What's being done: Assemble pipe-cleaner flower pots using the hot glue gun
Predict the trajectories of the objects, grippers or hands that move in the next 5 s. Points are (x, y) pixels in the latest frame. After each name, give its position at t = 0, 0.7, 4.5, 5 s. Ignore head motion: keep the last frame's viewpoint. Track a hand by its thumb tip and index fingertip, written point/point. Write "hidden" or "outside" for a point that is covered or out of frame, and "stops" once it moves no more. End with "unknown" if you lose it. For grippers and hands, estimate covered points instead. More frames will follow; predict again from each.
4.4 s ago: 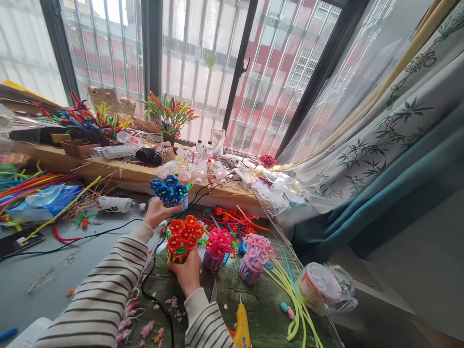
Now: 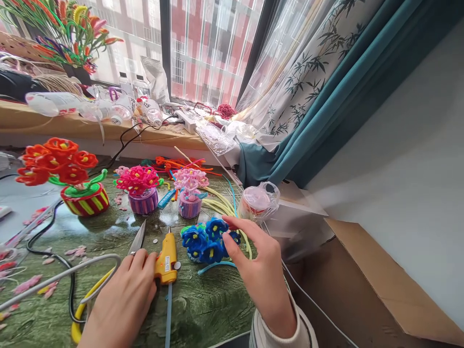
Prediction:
right hand: (226, 234)/(221, 221) (225, 244)/(231, 216) (234, 227)/(233, 210) (220, 245)/(218, 230)

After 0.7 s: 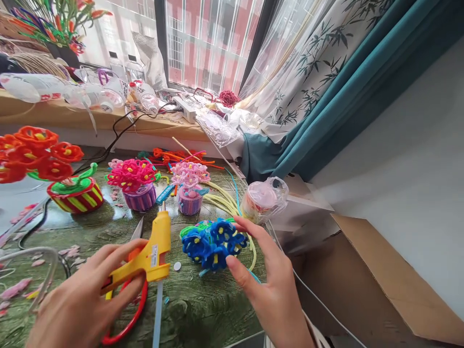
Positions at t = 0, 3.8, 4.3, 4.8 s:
right hand: (229, 253)/(236, 220) (240, 234)/(239, 214) (224, 253)/(221, 236) (230, 258)/(226, 238)

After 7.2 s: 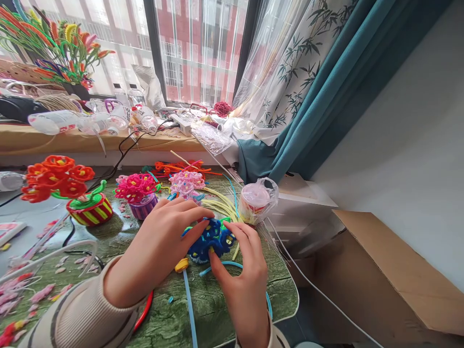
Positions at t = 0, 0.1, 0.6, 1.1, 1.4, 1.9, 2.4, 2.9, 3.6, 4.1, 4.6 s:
blue pipe-cleaner flower pot: (209, 242) (209, 242) (211, 243) (212, 244) (211, 242) (212, 242) (211, 242) (210, 243) (211, 239) (199, 223) (204, 233)
left hand: (210, 223)/(213, 222) (211, 223)/(214, 222) (212, 222)/(215, 221) (212, 222)/(217, 221) (210, 221)/(215, 221) (210, 221)/(215, 221) (210, 217)/(216, 218) (205, 218)/(213, 218) (188, 234)/(190, 228) (169, 211)/(175, 198) (172, 230)/(176, 214)
right hand: (217, 247)/(224, 226) (218, 247)/(225, 226) (218, 259)/(238, 230) (212, 263)/(240, 234) (211, 259)/(238, 232) (213, 258)/(239, 232) (212, 260)/(238, 233) (207, 267)/(240, 233) (196, 257)/(211, 239) (193, 253)/(214, 228) (194, 257)/(213, 233)

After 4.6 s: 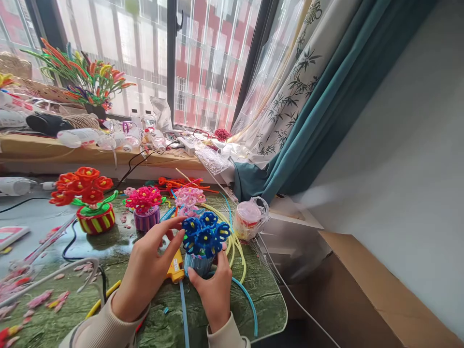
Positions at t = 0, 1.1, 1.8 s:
left hand: (185, 231)/(185, 221) (190, 242)/(191, 234) (159, 290)/(165, 271)
right hand: (193, 266)/(212, 244) (225, 274)/(244, 263) (207, 254)/(212, 254)

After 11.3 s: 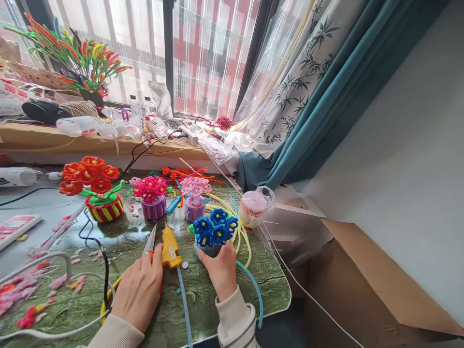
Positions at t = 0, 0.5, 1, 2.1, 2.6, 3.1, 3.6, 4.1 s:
blue pipe-cleaner flower pot: (213, 235) (203, 217) (206, 211) (207, 214) (208, 214) (204, 217) stops
left hand: (147, 266)/(159, 248) (178, 199)/(178, 198) (194, 209)/(193, 201) (191, 208)/(194, 204) (193, 209)/(195, 205) (177, 207)/(180, 203) (191, 235)/(186, 224) (187, 215)/(184, 209)
right hand: (201, 247)/(218, 230) (192, 232)/(201, 220) (215, 224)/(230, 208) (205, 219)/(209, 211) (204, 219)/(210, 210) unknown

